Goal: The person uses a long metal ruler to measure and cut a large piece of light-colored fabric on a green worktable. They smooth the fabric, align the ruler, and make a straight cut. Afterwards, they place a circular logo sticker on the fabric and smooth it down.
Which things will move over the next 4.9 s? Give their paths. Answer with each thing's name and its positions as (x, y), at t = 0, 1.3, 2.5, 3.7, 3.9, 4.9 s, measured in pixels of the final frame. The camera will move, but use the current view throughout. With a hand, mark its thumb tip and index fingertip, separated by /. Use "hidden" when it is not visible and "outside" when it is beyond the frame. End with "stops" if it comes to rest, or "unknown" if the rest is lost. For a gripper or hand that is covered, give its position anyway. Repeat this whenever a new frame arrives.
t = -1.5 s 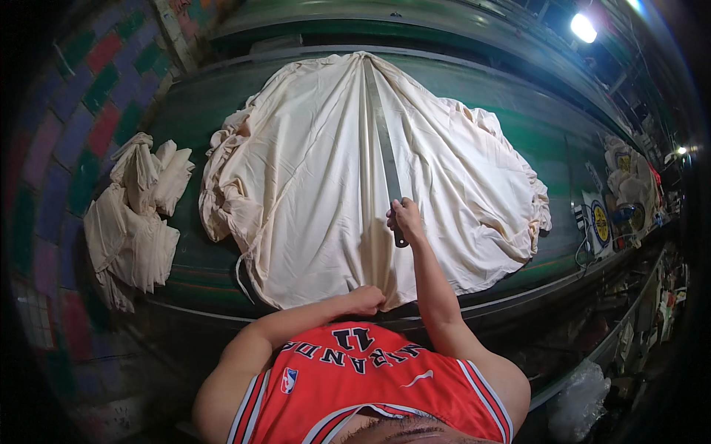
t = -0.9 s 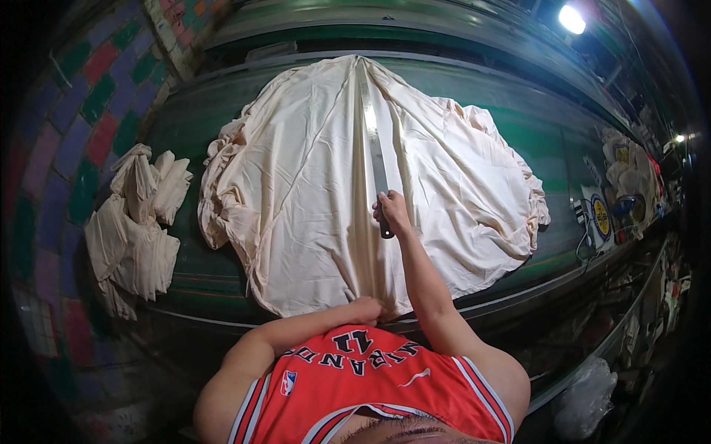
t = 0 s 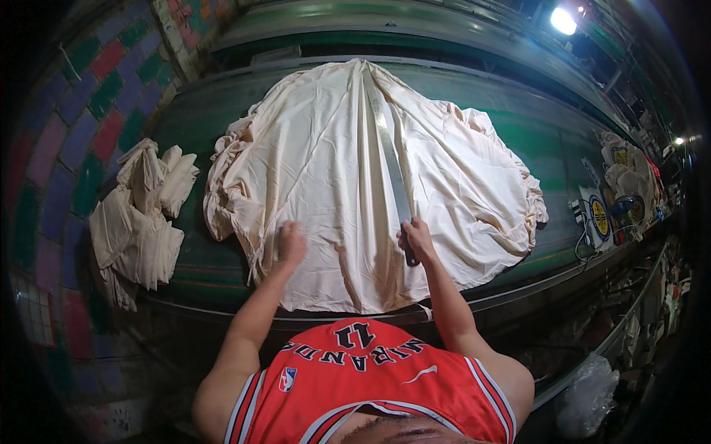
long metal ruler: (390, 155) (342, 138) (323, 160) (291, 142) (289, 141) (419, 188)
thin cream fabric strip: (304, 178) (326, 168) stops
left hand: (302, 238)/(300, 224) (292, 252)/(285, 239) (291, 246)/(288, 235) (270, 206)/(268, 196) (294, 257)/(294, 253) (375, 241)/(374, 240)
right hand: (405, 221)/(404, 226) (352, 182)/(351, 189) (338, 220)/(337, 225) (298, 195)/(300, 199) (295, 195)/(296, 199) (422, 267)/(418, 271)

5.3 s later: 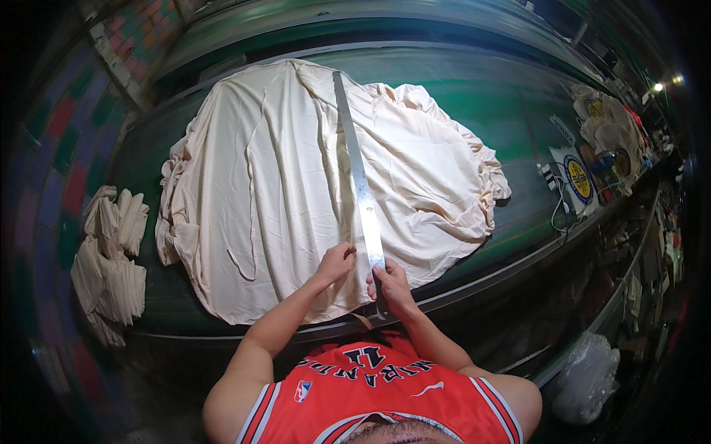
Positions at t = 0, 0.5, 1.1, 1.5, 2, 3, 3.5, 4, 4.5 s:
long metal ruler: (360, 181) (357, 177) (348, 185) (360, 176) (369, 176) (361, 197) (363, 167) (366, 141) (372, 132)
large cream fabric sheet: (324, 189) (324, 189) (328, 194) (322, 187) (323, 190) (316, 196) (316, 185) (319, 180) (320, 174)
left hand: (353, 254)/(354, 251) (341, 252)/(343, 256) (351, 248)/(353, 256) (365, 242)/(370, 251) (380, 245)/(384, 252) (366, 279)/(371, 286) (367, 231)/(371, 239) (370, 194)/(373, 201) (376, 173)/(380, 179)
right hand: (375, 266)/(371, 268) (367, 259)/(363, 258) (430, 192)/(427, 199) (450, 142)/(458, 127) (433, 141)/(429, 137) (406, 146)/(406, 148) (412, 160)/(413, 154) (423, 147)/(418, 141) (438, 149)/(440, 144)

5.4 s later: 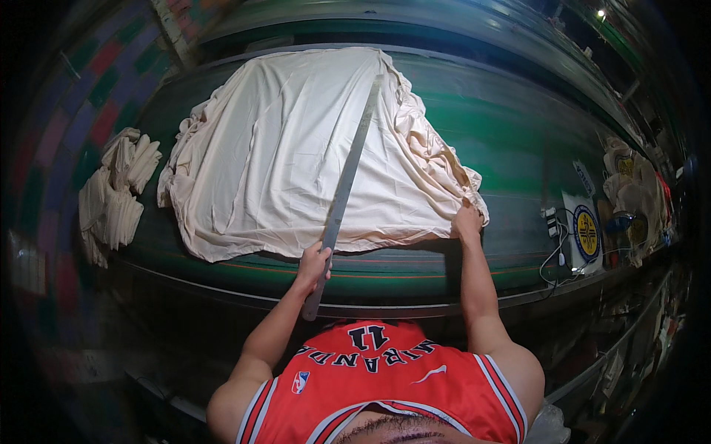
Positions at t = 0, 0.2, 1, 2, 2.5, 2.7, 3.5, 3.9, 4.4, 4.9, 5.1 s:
long metal ruler: (345, 181) (343, 190) (342, 199) (362, 203) (375, 190) (398, 189) (445, 182) (431, 182) (406, 186) (403, 182) (400, 183)
large cream fabric sheet: (317, 158) (313, 160) (315, 168) (321, 171) (333, 165) (333, 167) (331, 159) stops
left hand: (330, 247)/(332, 254) (326, 257)/(329, 263) (326, 266)/(329, 272) (323, 311)/(324, 307) (332, 287)/(336, 283) (364, 268)/(367, 263) (435, 209)/(438, 216) (418, 210)/(419, 218) (367, 274)/(369, 270) stops
right hand: (459, 216)/(463, 212) (408, 238)/(405, 230) (395, 280)/(392, 276) (459, 174)/(459, 172) (477, 158)/(478, 153) (467, 157)/(469, 151) (454, 201)/(457, 191) (442, 212)/(441, 201) (442, 173)/(438, 165) (463, 169)/(464, 168) (472, 166)/(473, 164)

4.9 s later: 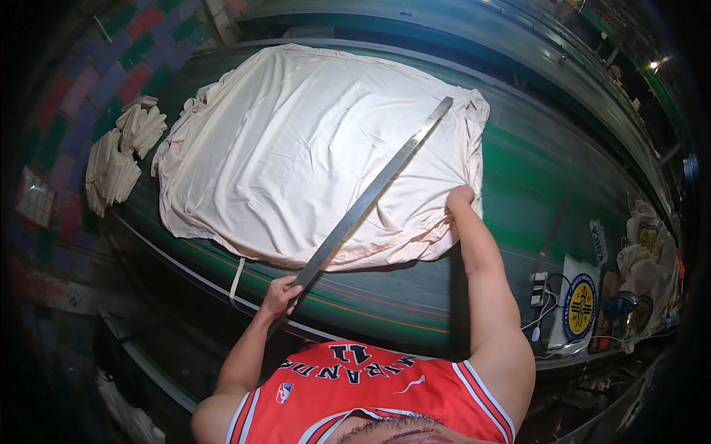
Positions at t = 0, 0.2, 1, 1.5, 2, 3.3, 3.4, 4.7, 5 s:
long metal ruler: (363, 204) (361, 204) (307, 191) (307, 161) (301, 135) (283, 129) (283, 128) (303, 142) (308, 133)
large cream fabric sheet: (324, 158) (328, 155) (324, 152) (324, 152) (314, 154) (267, 153) (267, 153) (283, 157) (283, 157)
thin cream fabric strip: (243, 133) (243, 133) (243, 133) (243, 133) (243, 133) (274, 148) stops
left hand: (302, 288)/(306, 286) (298, 289)/(302, 288) (289, 258)/(291, 265) (283, 211)/(287, 211) (226, 189)/(218, 183) (235, 199)/(246, 186) (232, 197)/(243, 184) (263, 260)/(269, 253) (261, 262)/(270, 259)
right hand: (455, 201)/(457, 200) (465, 200)/(468, 198) (320, 272)/(321, 269) (289, 249)/(285, 251) (287, 198)/(283, 203) (272, 186)/(272, 188) (273, 182)/(273, 184) (290, 201)/(288, 203) (297, 187)/(295, 189)

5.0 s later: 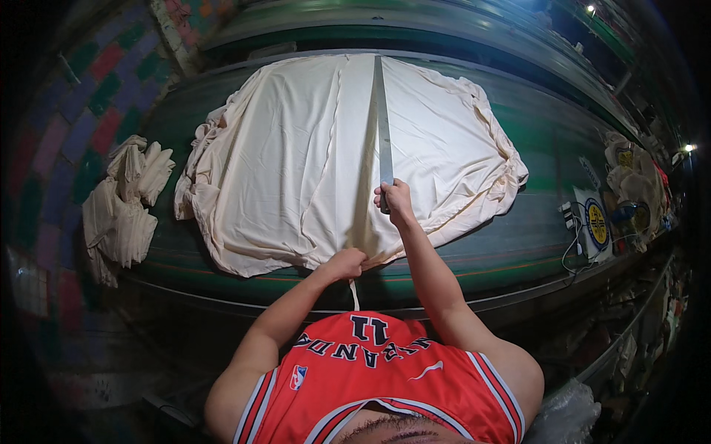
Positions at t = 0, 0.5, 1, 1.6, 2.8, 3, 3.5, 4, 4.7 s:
long metal ruler: (384, 131) (386, 132) (387, 134) (417, 145) (373, 151) (336, 151) (298, 130) (291, 131) (265, 143)
large cream fabric sheet: (344, 162) (345, 164) (343, 165) (349, 165) (356, 167) (347, 167) (333, 172) stops
left hand: (357, 270)/(362, 264) (377, 275)/(382, 268) (386, 281)/(390, 265) (426, 273)/(427, 272) (353, 259)/(359, 254) (297, 261)/(302, 253) (274, 275)/(278, 272) (308, 288)/(314, 269) (320, 291)/(322, 287)
right hand: (383, 182)/(381, 186) (388, 182)/(386, 185) (389, 185)/(387, 189) (417, 202)/(414, 204) (382, 219)/(379, 220) (350, 214)/(348, 217) (305, 180)/(305, 182) (296, 185)/(296, 187) (279, 196)/(280, 199)

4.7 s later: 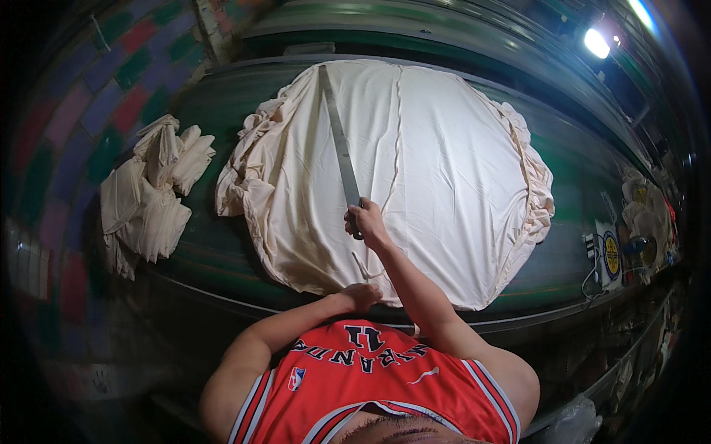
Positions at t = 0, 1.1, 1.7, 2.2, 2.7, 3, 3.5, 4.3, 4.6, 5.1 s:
long metal ruler: (341, 148) (344, 132) (355, 148) (379, 185) (437, 194) (429, 189) (363, 185) (411, 180) (426, 149) (431, 148)
left hand: (375, 304)/(377, 300) (378, 307)/(383, 308) (376, 310)/(384, 310) (379, 291)/(380, 291) (418, 260)/(428, 263) (429, 256)/(431, 252) (367, 255)/(371, 250) (383, 268)/(389, 265) (397, 310)/(399, 303) (397, 313)/(399, 305)
right hand: (351, 205)/(351, 209) (350, 182)/(350, 184) (362, 208)/(362, 210) (386, 268)/(382, 269) (434, 275)/(429, 272) (431, 278)/(427, 268) (368, 278)/(366, 270) (401, 249)/(397, 251) (425, 195)/(423, 199) (429, 194)/(426, 199)

